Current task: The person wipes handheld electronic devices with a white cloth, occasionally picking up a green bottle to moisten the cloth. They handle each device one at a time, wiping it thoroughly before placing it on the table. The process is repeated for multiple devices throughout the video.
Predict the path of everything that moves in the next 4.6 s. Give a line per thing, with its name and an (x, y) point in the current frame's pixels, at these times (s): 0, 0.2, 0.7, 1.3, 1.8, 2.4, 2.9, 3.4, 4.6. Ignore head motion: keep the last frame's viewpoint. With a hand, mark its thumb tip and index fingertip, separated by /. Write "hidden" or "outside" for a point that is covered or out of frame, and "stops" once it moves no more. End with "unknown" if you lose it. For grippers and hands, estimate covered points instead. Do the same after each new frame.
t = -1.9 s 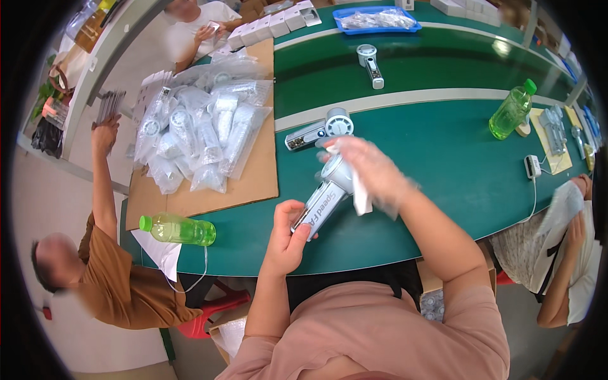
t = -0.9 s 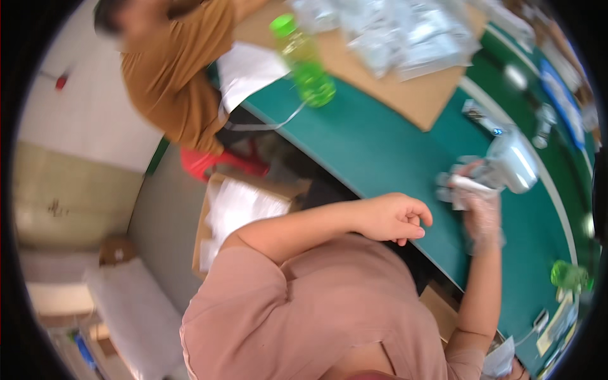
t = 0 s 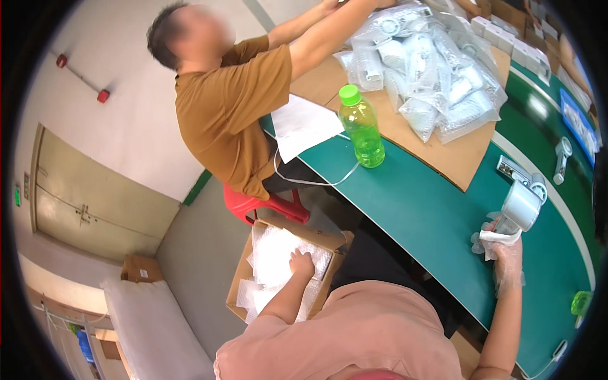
white cloth: (496, 240) (491, 243) (497, 234) (507, 234) stops
bubble wrap bag: hidden (288, 260) (438, 202) (451, 129) (454, 130) (466, 132) (474, 134) (482, 138) (436, 131)
left hand: (311, 262)/(308, 258) (291, 253)/(291, 254) (423, 238)/(438, 235) (470, 169)/(469, 161) (469, 176)/(470, 170) (468, 163)/(471, 153) (472, 161)/(477, 156) (478, 157)/(478, 140) (467, 188)/(459, 165)
right hand: (483, 242)/(495, 218) (479, 245)/(488, 223) (485, 239)/(497, 219) (495, 237)/(506, 216) (493, 240)/(504, 220) (492, 240)/(504, 216) (494, 240)/(505, 217) (494, 239)/(505, 216) (494, 231)/(505, 216)

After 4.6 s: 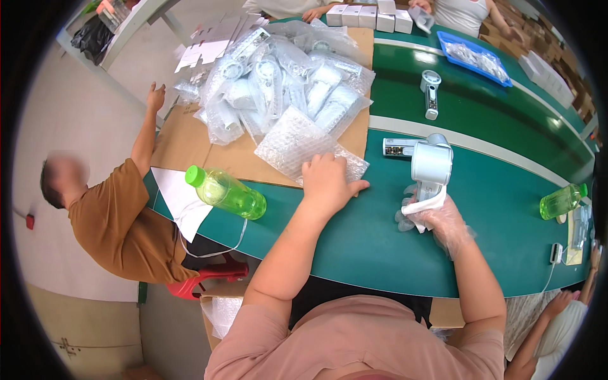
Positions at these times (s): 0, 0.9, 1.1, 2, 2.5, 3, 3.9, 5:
light blue handheld fan: (430, 172) (430, 171) (428, 172) (437, 164) (492, 133) (507, 170) stops
light blue handheld fan: (431, 93) (431, 93) (431, 93) (431, 93) (431, 93) (431, 93) (446, 93) (469, 164)
white cloth: (425, 204) (425, 205) (423, 204) (435, 200) (510, 153) (488, 106) (468, 122) (471, 196)
bubble wrap bag: (306, 149) (309, 160) (314, 158) (317, 157) (321, 152) stops
left hand: (362, 186)/(344, 169) (345, 155)/(344, 155) (354, 171)/(353, 167) (358, 175)/(354, 171) (360, 166)/(356, 165) stops
right hand: (408, 212)/(414, 189) (412, 206)/(415, 187) (405, 216)/(411, 191) (415, 202)/(425, 182) (498, 152)/(505, 151) (477, 105)/(479, 94) (458, 121)/(464, 125) (464, 192)/(473, 185)

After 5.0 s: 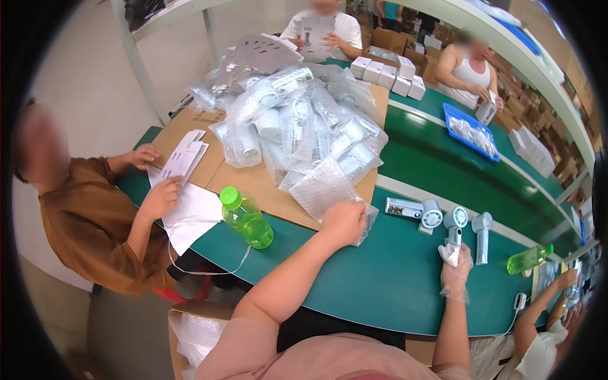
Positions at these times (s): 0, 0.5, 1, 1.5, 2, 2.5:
light blue handheld fan: (455, 229) (462, 232) (465, 232) (463, 231) (437, 235) (390, 250)
white cloth: (449, 254) (459, 258) (462, 257) (457, 256) (440, 274) (434, 242)
bubble wrap bag: (331, 197) (350, 205) (348, 211) (334, 203) (311, 195) (320, 201)
left hand: (362, 218)/(360, 216) (376, 233)/(376, 228) (376, 237)/(376, 232) (367, 229)/(364, 223) (347, 217)/(343, 211) (362, 214)/(359, 205)
right hand: (444, 250)/(452, 244) (451, 252)/(460, 246) (456, 251)/(464, 247) (452, 251)/(460, 247) (429, 266)/(439, 260) (417, 242)/(418, 224)

